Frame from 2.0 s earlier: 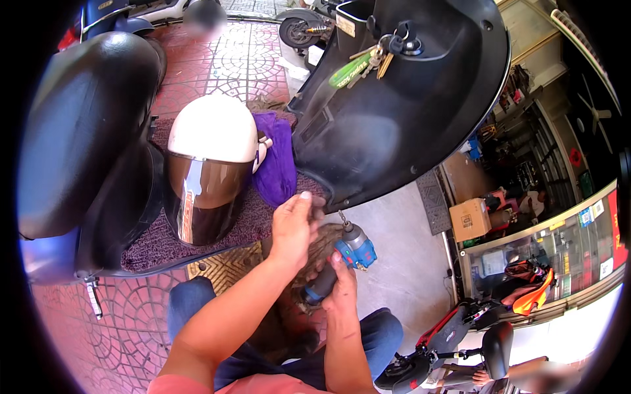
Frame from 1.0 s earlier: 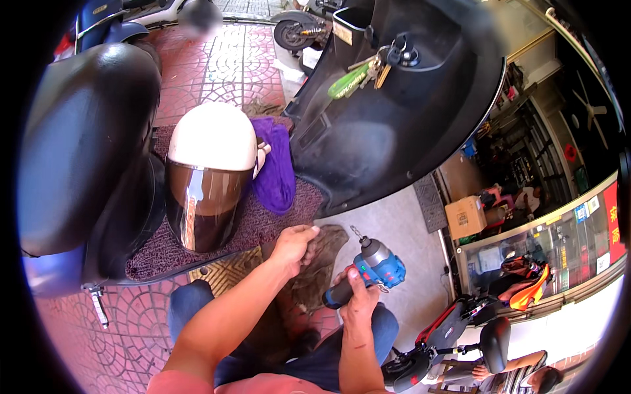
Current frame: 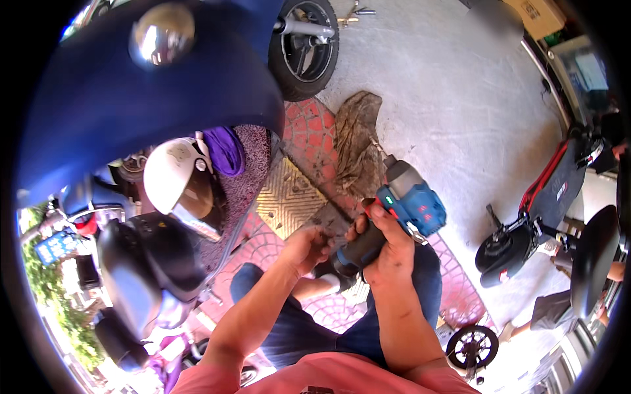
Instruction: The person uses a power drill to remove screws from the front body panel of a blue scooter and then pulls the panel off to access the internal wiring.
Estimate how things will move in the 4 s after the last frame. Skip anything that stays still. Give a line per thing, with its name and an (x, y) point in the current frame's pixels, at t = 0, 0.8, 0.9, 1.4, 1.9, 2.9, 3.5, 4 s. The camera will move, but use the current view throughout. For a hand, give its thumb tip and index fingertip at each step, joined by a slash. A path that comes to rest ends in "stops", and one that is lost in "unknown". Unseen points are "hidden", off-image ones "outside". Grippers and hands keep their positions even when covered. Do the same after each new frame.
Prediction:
blue cordless power drill: (402, 210) (540, 377) (540, 393) hidden hidden hidden hidden hidden
left hand: (322, 240)/(332, 234) outside outside unknown
right hand: (377, 209)/(375, 203) (516, 388)/(528, 377) outside/(529, 389) unknown

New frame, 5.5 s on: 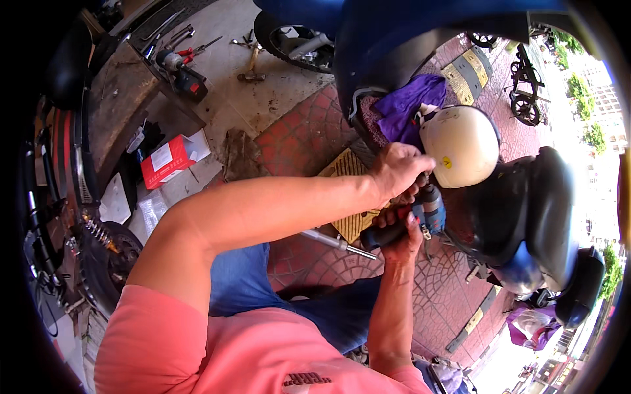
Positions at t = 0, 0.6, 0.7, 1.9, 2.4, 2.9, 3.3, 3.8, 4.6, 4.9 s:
blue cordless power drill: (424, 215) (437, 236) (438, 236) (421, 225) (409, 213) (411, 233) (350, 212) (333, 202) (346, 213) (340, 217)
left hand: (433, 160)/(426, 173) (333, 123)/(332, 128) (335, 118)/(331, 122) (344, 85)/(327, 82) (347, 87)/(328, 84) (327, 82)/(322, 90) (346, 81)/(349, 94) (364, 144)/(356, 160) (300, 182)/(297, 179) (284, 192)/(280, 185)
right hand: (412, 217)/(403, 205) (432, 235)/(419, 218) (430, 235)/(418, 218) (399, 228)/(397, 219) (388, 212)/(389, 204) (373, 231)/(393, 210) (335, 218)/(361, 200) (324, 215)/(342, 197) (331, 224)/(350, 206) (331, 228)/(350, 210)

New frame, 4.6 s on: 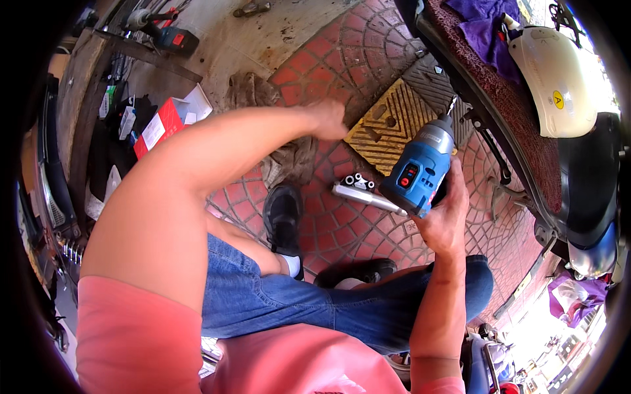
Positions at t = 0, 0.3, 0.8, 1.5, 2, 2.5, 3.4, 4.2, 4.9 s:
blue cordless power drill: (422, 169) (413, 176) (388, 168) (404, 163) (405, 148) (395, 160) (393, 82) (383, 71) (388, 68)
left hand: (340, 127)/(335, 122) (318, 142)/(313, 134) (416, 92)/(413, 104) (430, 92)/(425, 104) (437, 80)/(432, 97) outside outside/(424, 15) outside/(424, 14) outside/(412, 15)
right hand: (400, 188)/(427, 157) (400, 195)/(427, 165) (396, 196)/(411, 160) (393, 192)/(413, 159) (394, 173)/(420, 155) (385, 176)/(408, 150) (369, 101)/(396, 81) (357, 84)/(385, 68) (367, 83)/(391, 67)

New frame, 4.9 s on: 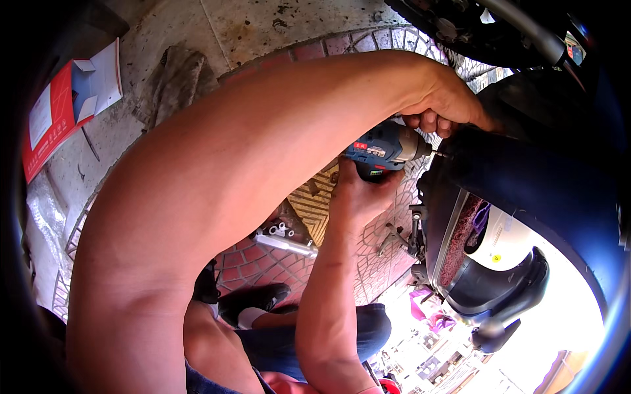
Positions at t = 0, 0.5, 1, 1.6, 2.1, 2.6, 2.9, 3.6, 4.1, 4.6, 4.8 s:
blue cordless power drill: (382, 149) (380, 148) (374, 154) (375, 157) (353, 144) (339, 117) (313, 167) (473, 312) (474, 281) (458, 256) (457, 255)
small metal screws: hidden hidden hidden hidden hidden hidden hidden hidden (485, 234) (498, 239) (497, 240)
left hand: (499, 134)/(460, 137) (500, 135)/(453, 140) (438, 155)/(429, 144) (438, 156)/(431, 142) (422, 152)/(415, 132) (407, 116)/(405, 112) (346, 131)/(341, 127) (481, 260)/(482, 267) (503, 228)/(504, 216) (525, 218)/(526, 213) (527, 216)/(527, 210)
right hand: (349, 152)/(383, 145) (349, 150)/(390, 146) (347, 156)/(386, 151) (344, 156)/(380, 145) (335, 170)/(384, 160) (338, 155)/(363, 146) (312, 188)/(335, 169) (465, 310)/(465, 290) (469, 285)/(468, 265) (447, 274)/(451, 249) (447, 272)/(451, 248)

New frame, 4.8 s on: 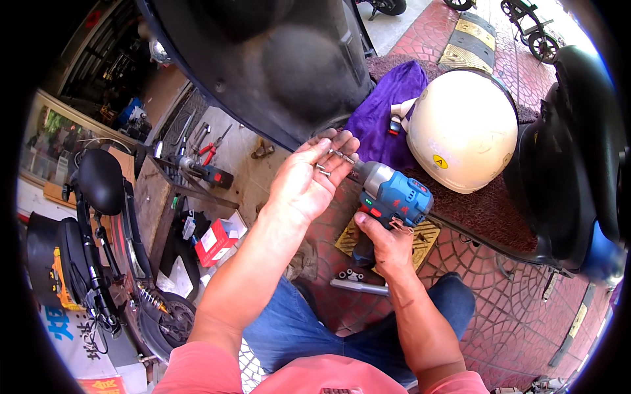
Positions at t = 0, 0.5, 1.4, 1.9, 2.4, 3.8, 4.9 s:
blue cordless power drill: (391, 200) (388, 196) (408, 191) (417, 187) (414, 186) (399, 181) (316, 132)
small metal screws: (322, 169) (320, 165) (345, 169) (344, 170) (344, 171) hidden hidden
left hand: (325, 138)/(334, 132) (319, 137)/(329, 130) (344, 160)/(355, 145) (352, 146)/(365, 152) (351, 147)/(361, 147) (265, 141)/(273, 168) (233, 80)/(227, 104)
right hand: (360, 215)/(366, 200) (357, 215)/(363, 200) (375, 207)/(384, 198) (386, 203)/(394, 193) (385, 203)/(394, 193) (367, 201)/(375, 189) (294, 168)/(300, 142)

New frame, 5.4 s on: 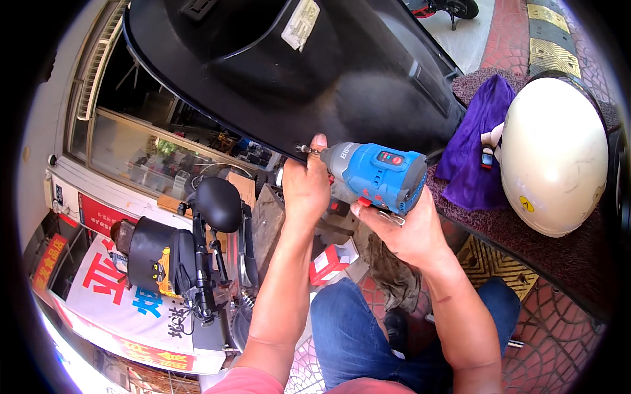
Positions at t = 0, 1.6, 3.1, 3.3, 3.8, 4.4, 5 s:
blue cordless power drill: (376, 175) (376, 159) (505, 107) (506, 108) (477, 114) (463, 157) (463, 157)
left hand: (319, 140)/(323, 157) (328, 155)/(328, 150) (522, 192)/(527, 197) (522, 193)/(526, 198) (465, 162)/(470, 159) (457, 174)/(456, 168) (519, 297)/(523, 279)
right hand: (359, 210)/(362, 189) (371, 188)/(374, 161) (503, 125)/(515, 114) (508, 125)/(516, 118) (498, 148)/(498, 99) (488, 234)/(491, 206) (466, 292)/(475, 269)

